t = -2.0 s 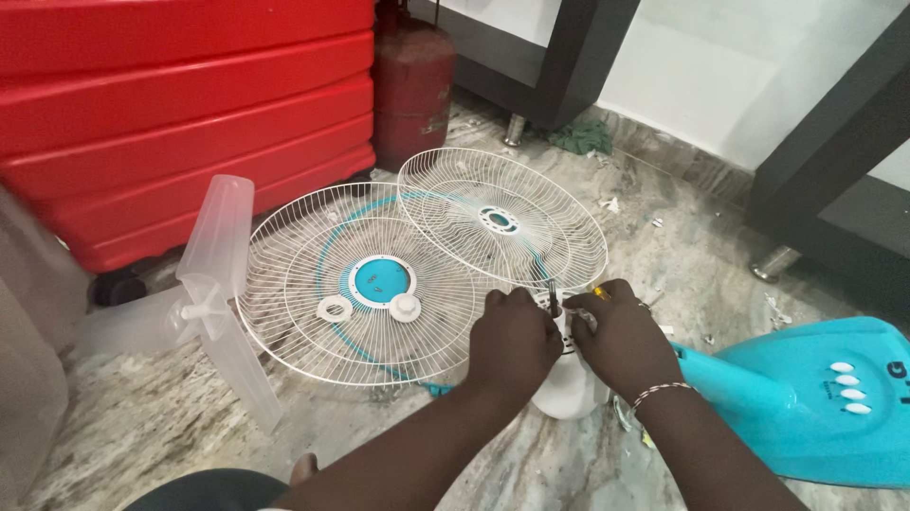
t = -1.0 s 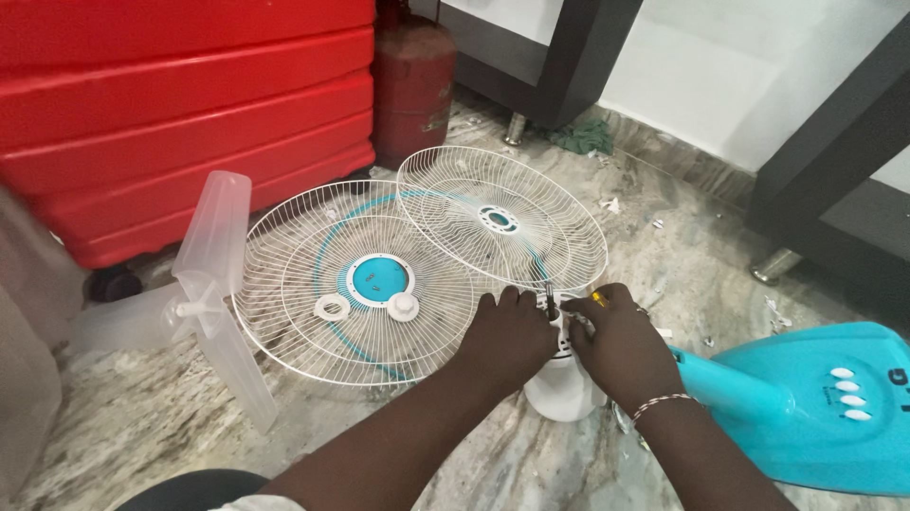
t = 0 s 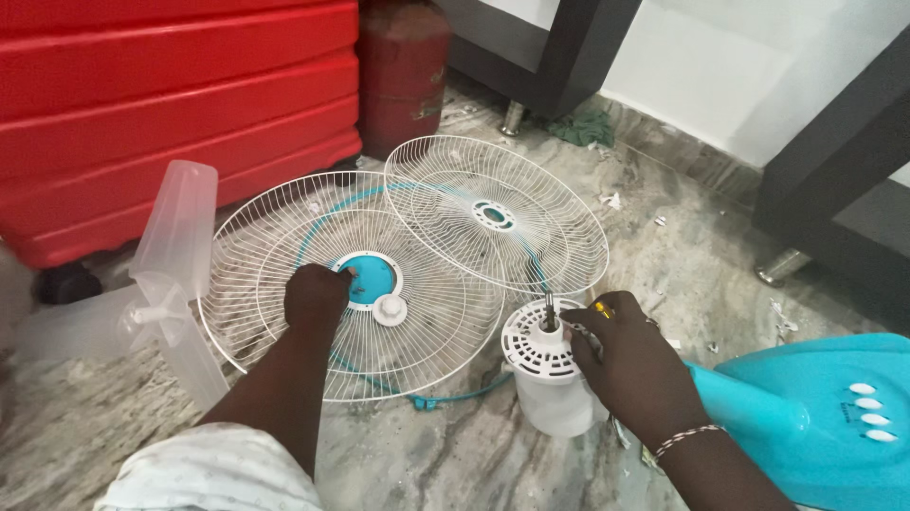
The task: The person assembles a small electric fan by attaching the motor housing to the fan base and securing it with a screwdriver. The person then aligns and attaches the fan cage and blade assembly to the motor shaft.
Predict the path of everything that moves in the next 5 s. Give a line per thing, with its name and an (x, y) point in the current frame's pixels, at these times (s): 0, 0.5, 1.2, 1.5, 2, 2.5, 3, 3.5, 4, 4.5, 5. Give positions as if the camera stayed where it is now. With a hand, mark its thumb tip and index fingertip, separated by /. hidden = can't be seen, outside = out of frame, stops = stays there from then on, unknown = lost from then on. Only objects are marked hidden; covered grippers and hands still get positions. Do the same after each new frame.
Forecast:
yellow-handled screwdriver: (603, 309) (602, 313) (616, 306) (592, 279) (570, 292) (561, 295) (562, 293) (561, 295) (554, 296) (556, 296) (547, 293)
white slotted motor cover: (545, 341) (545, 341) (567, 356) (567, 359) stops
turquoise fan stand with white motor: (734, 403) (737, 405) (756, 416) (758, 421) (747, 416) (746, 416) (749, 415) (750, 416) (750, 413) (756, 413) (757, 419)
left hand: (353, 273)/(331, 294) (426, 289)/(426, 291) (594, 407)/(529, 307) (599, 411)/(532, 309) (597, 407)/(529, 307) (597, 406)/(530, 306) stops
right hand: (575, 342)/(570, 313) (575, 343)/(568, 314) (614, 312)/(615, 281) (593, 259)/(598, 229) (568, 270)/(569, 241) (558, 276)/(553, 246) (558, 277)/(553, 246) (552, 283)/(552, 252) (543, 282)/(542, 251) (549, 277)/(538, 243) (508, 298)/(516, 252)

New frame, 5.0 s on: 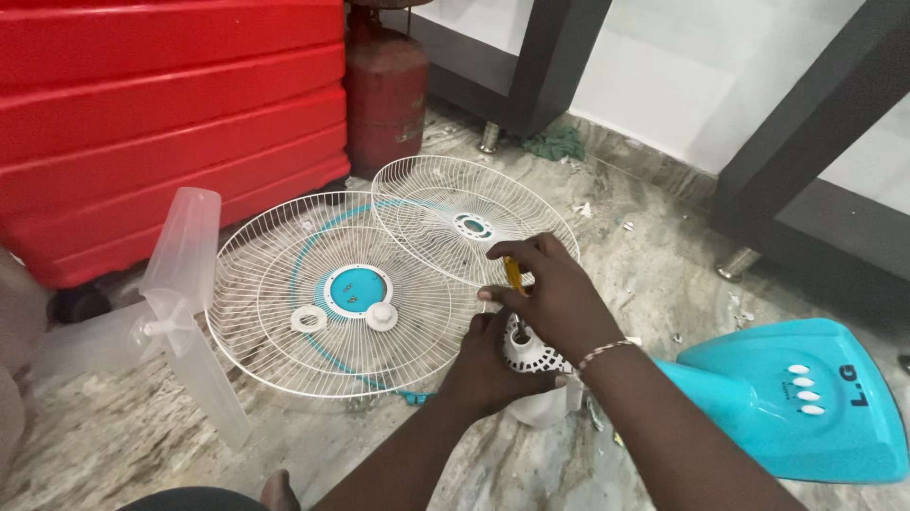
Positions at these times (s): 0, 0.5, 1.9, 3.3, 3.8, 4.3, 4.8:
turquoise fan stand with white motor: (701, 387) (703, 390) (697, 398) (708, 407) stops
left hand: (565, 387)/(510, 300) (563, 388)/(516, 306) (554, 394)/(519, 308) (557, 397)/(514, 319) (558, 398)/(515, 317) (557, 397)/(512, 322) (552, 397)/(512, 314)
right hand: (482, 292)/(488, 251) (506, 278)/(488, 252) (502, 281)/(503, 256) (520, 285)/(526, 266) (499, 293)/(513, 263) (502, 287)/(495, 269) (509, 284)/(508, 246)

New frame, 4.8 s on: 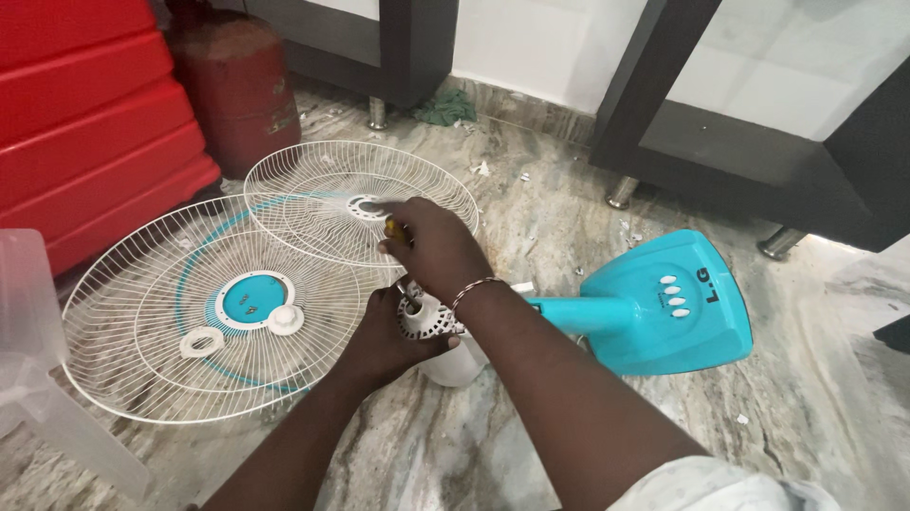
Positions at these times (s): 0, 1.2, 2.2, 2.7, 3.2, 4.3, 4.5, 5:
yellow-handled screwdriver: (398, 238) hidden hidden hidden hidden (383, 249) (388, 260) (386, 267)
small metal screw: hidden (403, 283) (247, 293) (244, 308) (237, 301) stops
left hand: (454, 346)/(410, 278) (404, 301)/(415, 286) (247, 292)/(238, 297) (236, 291)/(236, 293) (395, 312)/(401, 291) (398, 312)/(397, 289) stops
right hand: (385, 249)/(376, 212) (439, 284)/(427, 270) (439, 282)/(427, 269) (437, 282)/(427, 269) (437, 279)/(439, 229) (372, 234)/(360, 205) (376, 246)/(366, 218) (379, 255)/(370, 224)

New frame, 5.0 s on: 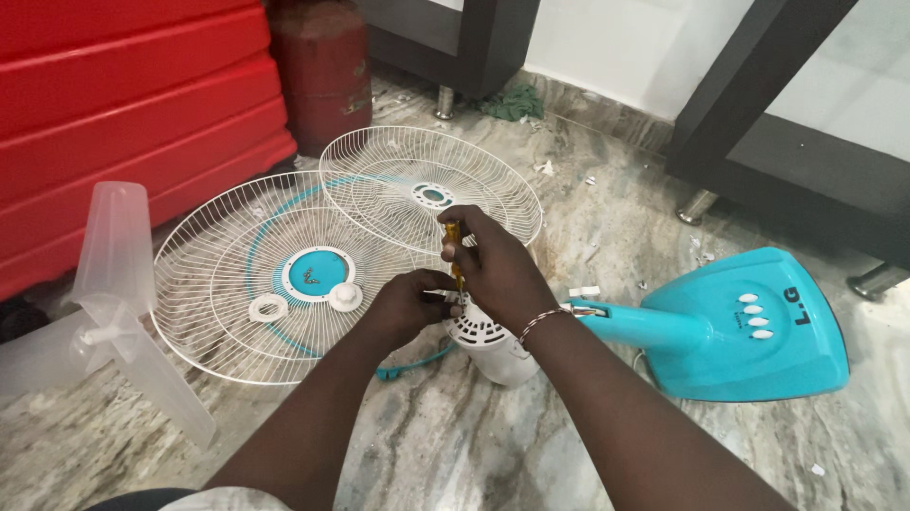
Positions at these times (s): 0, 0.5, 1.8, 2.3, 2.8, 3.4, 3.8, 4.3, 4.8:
yellow-handled screwdriver: (456, 263) (455, 266) (449, 254) (443, 261) (450, 262) (449, 265) (449, 264) (446, 256) (430, 252)
right hand: (451, 249)/(445, 217) (444, 253)/(441, 223) (436, 261)/(432, 228) (437, 250)/(420, 221) (445, 251)/(429, 219) (440, 253)/(433, 213) (432, 257)/(433, 233) (429, 259)/(422, 235) (423, 255)/(415, 238)

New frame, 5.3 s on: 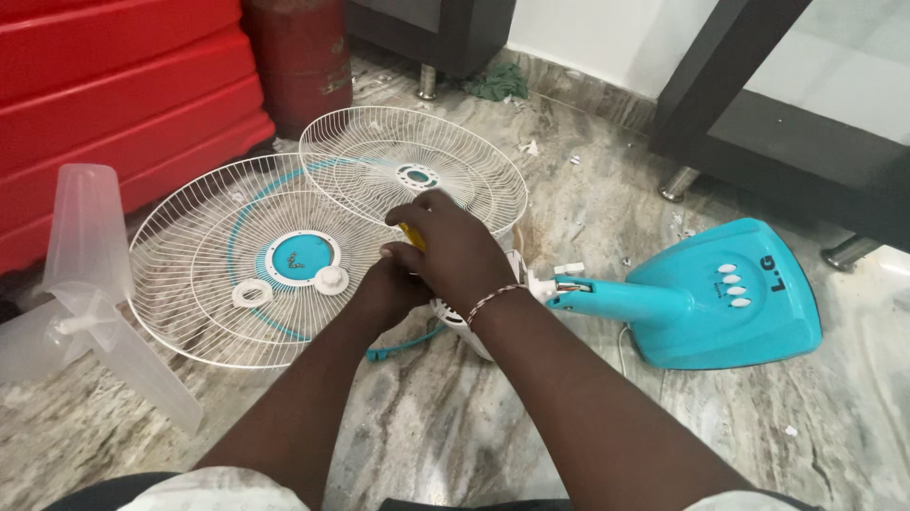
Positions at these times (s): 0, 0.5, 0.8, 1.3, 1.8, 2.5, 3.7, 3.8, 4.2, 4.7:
yellow-handled screwdriver: (415, 240) (422, 234) (421, 231) (419, 227) (425, 228) (424, 230) (484, 234) stops
small metal screw: hidden hidden hidden hidden hidden hidden (433, 261) (419, 250) (306, 268) (300, 258)
left hand: (431, 296)/(425, 279) (439, 294)/(438, 274) (439, 292)/(439, 271) (440, 293)/(438, 274) (439, 292)/(438, 270) (438, 294)/(441, 268) (439, 275)/(437, 263) (422, 259)/(419, 253) (292, 257)/(296, 259) (375, 270)/(374, 250)
right hand: (396, 247)/(393, 219) (403, 236)/(396, 213) (412, 237)/(399, 202) (413, 240)/(406, 212) (418, 242)/(409, 222) (418, 234)/(401, 211) (486, 224)/(507, 192) (487, 227)/(504, 195) (485, 230)/(501, 195) (485, 231)/(497, 197)

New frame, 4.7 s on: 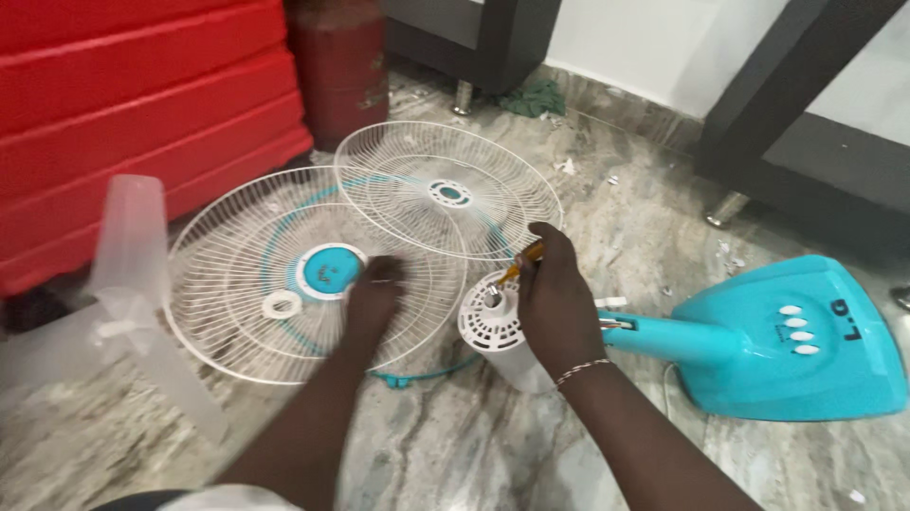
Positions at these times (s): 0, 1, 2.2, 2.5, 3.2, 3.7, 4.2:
yellow-handled screwdriver: (518, 265) (589, 285) (577, 284) (577, 283) (577, 294) (588, 289) (617, 261)
white slotted motor cover: (493, 315) (502, 307) (367, 294) (374, 292) (358, 305) stops
turquoise fan stand with white motor: (687, 341) (688, 345) (682, 342) (683, 342) (690, 349) (693, 344) (714, 354)
left hand: (401, 285)/(402, 265) (509, 360)/(480, 258) (399, 327)/(337, 288) (410, 302)/(360, 254) (498, 372)/(473, 265) (499, 374)/(481, 266) (505, 354)/(484, 240)
right hand: (521, 259)/(535, 224) (546, 356)/(556, 284) (532, 363)/(557, 309) (531, 362)/(555, 308) (560, 358)/(557, 319) (573, 340)/(570, 316) (588, 313)/(593, 287)

